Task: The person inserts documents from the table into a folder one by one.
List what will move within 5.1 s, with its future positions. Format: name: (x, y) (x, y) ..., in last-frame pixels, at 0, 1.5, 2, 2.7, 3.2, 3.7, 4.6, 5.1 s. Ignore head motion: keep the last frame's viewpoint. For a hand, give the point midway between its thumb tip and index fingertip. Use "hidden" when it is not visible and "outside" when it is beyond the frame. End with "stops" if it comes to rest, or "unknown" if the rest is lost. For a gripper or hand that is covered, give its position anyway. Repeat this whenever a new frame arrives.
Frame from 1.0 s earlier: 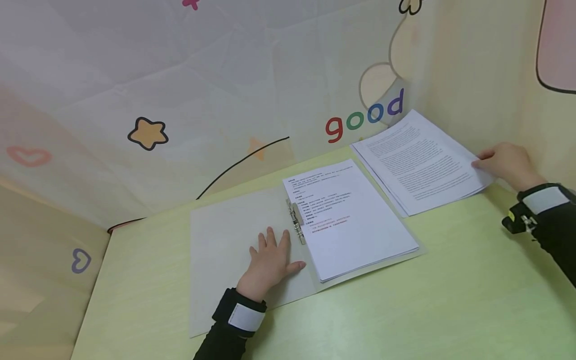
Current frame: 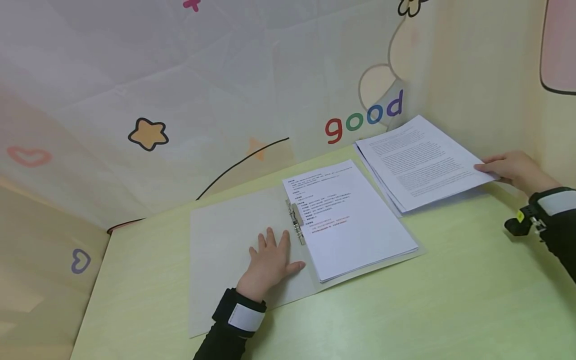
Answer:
bundle of printed text pages: (420, 162) hidden (399, 166) (389, 173) (381, 177) (374, 182) (361, 187) (356, 191)

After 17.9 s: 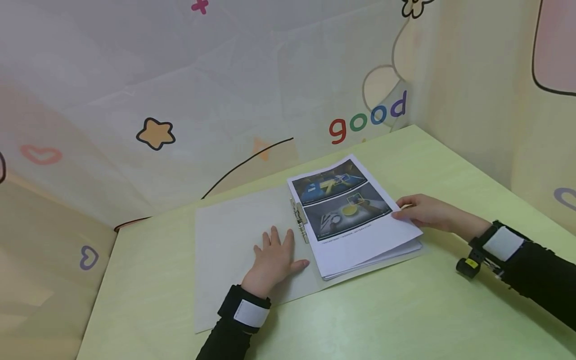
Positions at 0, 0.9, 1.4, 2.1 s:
right hand: (388, 212) (385, 217) (389, 206) (358, 183)

